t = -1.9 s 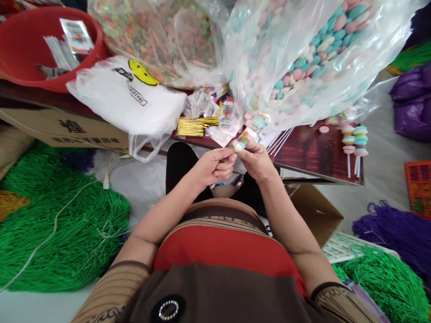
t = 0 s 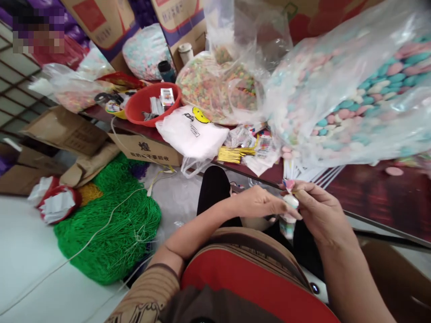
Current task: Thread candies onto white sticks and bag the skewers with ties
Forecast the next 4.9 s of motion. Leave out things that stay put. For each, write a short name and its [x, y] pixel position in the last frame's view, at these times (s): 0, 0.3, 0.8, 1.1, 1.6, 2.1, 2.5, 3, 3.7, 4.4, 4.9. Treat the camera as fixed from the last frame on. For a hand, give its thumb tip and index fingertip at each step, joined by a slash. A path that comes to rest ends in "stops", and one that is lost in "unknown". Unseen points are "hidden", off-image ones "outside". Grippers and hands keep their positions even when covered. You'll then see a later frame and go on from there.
pastel candy skewer in a clear sleeve: [289, 214] [373, 257] hidden hidden hidden hidden hidden hidden hidden hidden hidden
blue, yellow and pink candy skewer: outside outside outside outside outside outside outside outside outside outside [337, 192]
clear printed candy sleeve: hidden hidden hidden hidden [296, 178] [294, 181] [287, 193] [282, 197] [271, 181] [280, 181] [281, 180]
left hand: [297, 207]/[290, 212] [294, 211]/[297, 214] [267, 146]/[262, 145] [260, 139]/[260, 142] [279, 185]/[284, 185] [290, 187]/[282, 191] [288, 189]/[270, 195] [290, 190]/[282, 195] [274, 175]/[271, 178] [285, 175]/[277, 175] [281, 178]/[277, 179]
right hand: [292, 188]/[294, 193] [378, 239]/[374, 245] [349, 236]/[343, 230] [332, 231]/[323, 225] [313, 165]/[295, 181] [299, 182]/[300, 181] [298, 187]/[296, 197] [290, 179]/[300, 203] [394, 181]/[388, 189] outside [370, 209]/[367, 207]

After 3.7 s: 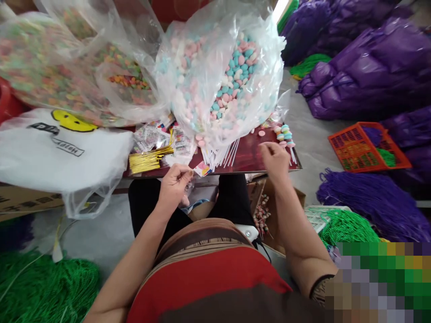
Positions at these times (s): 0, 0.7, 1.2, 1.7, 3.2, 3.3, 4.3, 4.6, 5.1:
blue, yellow and pink candy skewer: [287, 135] [288, 133] [236, 167] [235, 173] [242, 178] [243, 177] [270, 144] [230, 155] [220, 160]
clear printed candy sleeve: [193, 178] [199, 175] [199, 174] [205, 180] [211, 182] [211, 182] [218, 177] [220, 180] [221, 184]
left hand: [193, 171]/[192, 175] [199, 169]/[196, 169] [197, 174]/[196, 174] [201, 178]/[203, 175] [205, 181]/[208, 178] [205, 181]/[207, 179] [209, 177]/[211, 176] [212, 179]/[214, 178] [214, 181]/[215, 182]
right hand: [260, 143]/[260, 149] [294, 146]/[290, 146] [253, 171]/[252, 170] [255, 174]/[252, 174] [262, 179]/[261, 183] [263, 178]/[262, 182] [251, 171]/[250, 171] [226, 178]/[226, 177] [218, 179]/[220, 178]

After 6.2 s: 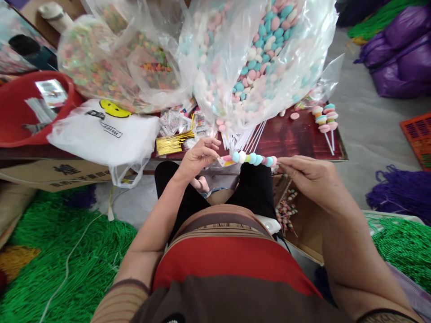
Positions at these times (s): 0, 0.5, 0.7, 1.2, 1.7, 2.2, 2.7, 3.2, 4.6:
blue, yellow and pink candy skewer: [253, 159] [261, 156] [258, 162] [260, 161] [259, 164] [262, 165] [264, 126] [258, 140] [266, 159]
clear printed candy sleeve: [223, 161] [224, 161] [225, 161] [232, 164] [232, 160] [233, 158] [241, 156] [238, 163] [218, 152]
left hand: [218, 160]/[218, 159] [216, 159]/[217, 158] [217, 160]/[219, 159] [225, 162]/[228, 163] [226, 155]/[226, 154] [225, 154]/[228, 154] [230, 154]/[232, 156] [233, 164]/[229, 164] [207, 145]/[207, 157]
right hand: [281, 164]/[269, 163] [286, 163]/[279, 162] [282, 168]/[275, 166] [288, 169]/[278, 167] [282, 170]/[274, 170] [285, 169]/[277, 173] [262, 154]/[258, 156] [250, 154]/[252, 159] [279, 165]/[271, 166]

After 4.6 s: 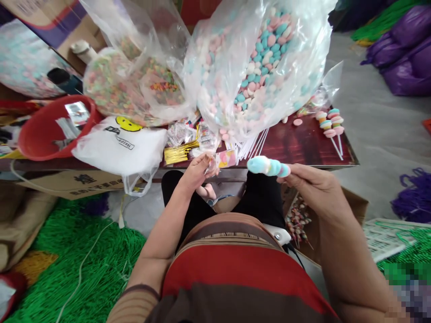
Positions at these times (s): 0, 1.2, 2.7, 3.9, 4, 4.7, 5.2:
blue, yellow and pink candy skewer: [269, 167] [264, 166] [239, 158] [217, 156] [212, 154] [215, 147] [219, 139]
clear printed candy sleeve: [221, 161] [230, 165] [210, 136] [206, 146] [208, 148] [215, 147] [219, 139]
left hand: [211, 155]/[211, 165] [220, 155]/[215, 167] [239, 159]/[232, 166] [224, 144]/[226, 152] [223, 142]/[225, 151] [231, 154]/[231, 148] [237, 158]/[235, 170]
right hand: [282, 173]/[274, 173] [295, 168]/[293, 170] [255, 174]/[251, 175] [242, 175]/[234, 182] [238, 180]/[234, 181] [239, 179]/[233, 173] [234, 177]/[236, 156]

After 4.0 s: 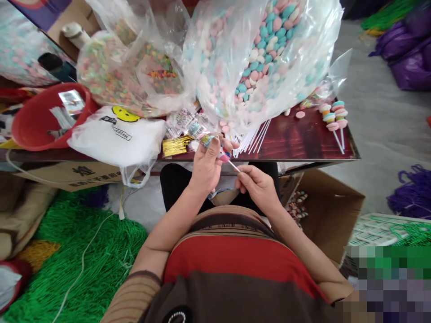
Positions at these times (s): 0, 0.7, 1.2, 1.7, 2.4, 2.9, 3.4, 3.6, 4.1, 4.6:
blue, yellow and pink candy skewer: [211, 145] [214, 137] [218, 130] [213, 129] [223, 127] [226, 135] [223, 135] [238, 143] [225, 135] [212, 137]
clear printed candy sleeve: [206, 138] [214, 137] [218, 130] [213, 129] [223, 129] [225, 137] [223, 138] [236, 149] [225, 135] [212, 137]
left hand: [222, 131]/[224, 141] [230, 144]/[231, 139] [237, 149]/[234, 162] [223, 143]/[233, 144] [232, 151]/[233, 160] [232, 152]/[229, 166] [226, 156]/[228, 169] [230, 168]/[232, 179] [217, 156]/[222, 156] [202, 159]/[217, 165]
right hand: [237, 171]/[233, 173] [238, 171]/[232, 166] [233, 169]/[235, 148] [238, 165]/[232, 149] [234, 164]/[235, 177] unknown

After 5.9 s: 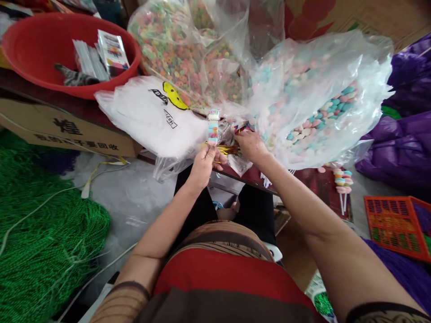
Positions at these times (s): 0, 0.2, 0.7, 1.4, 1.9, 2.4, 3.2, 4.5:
blue, yellow and pink candy skewer: [213, 128] [212, 129] [213, 131] [212, 131] [213, 131] [215, 130] [245, 138] [275, 154]
clear printed candy sleeve: [213, 128] [212, 129] [213, 131] [212, 131] [213, 131] [215, 130] [245, 138] [275, 154]
gold twist tie: hidden hidden hidden hidden hidden [232, 129] [240, 157] [258, 167]
left hand: [218, 141]/[218, 152] [217, 141]/[217, 152] [218, 142]/[217, 153] [217, 142]/[216, 153] [216, 143]/[216, 152] [218, 142]/[217, 153] [241, 150]/[235, 165] [260, 168]/[252, 179]
right hand: [239, 141]/[235, 141] [238, 139]/[235, 138] [239, 141]/[235, 141] [236, 135]/[234, 136] [233, 138]/[229, 137] [235, 138]/[233, 137] [242, 160]/[238, 160] unknown

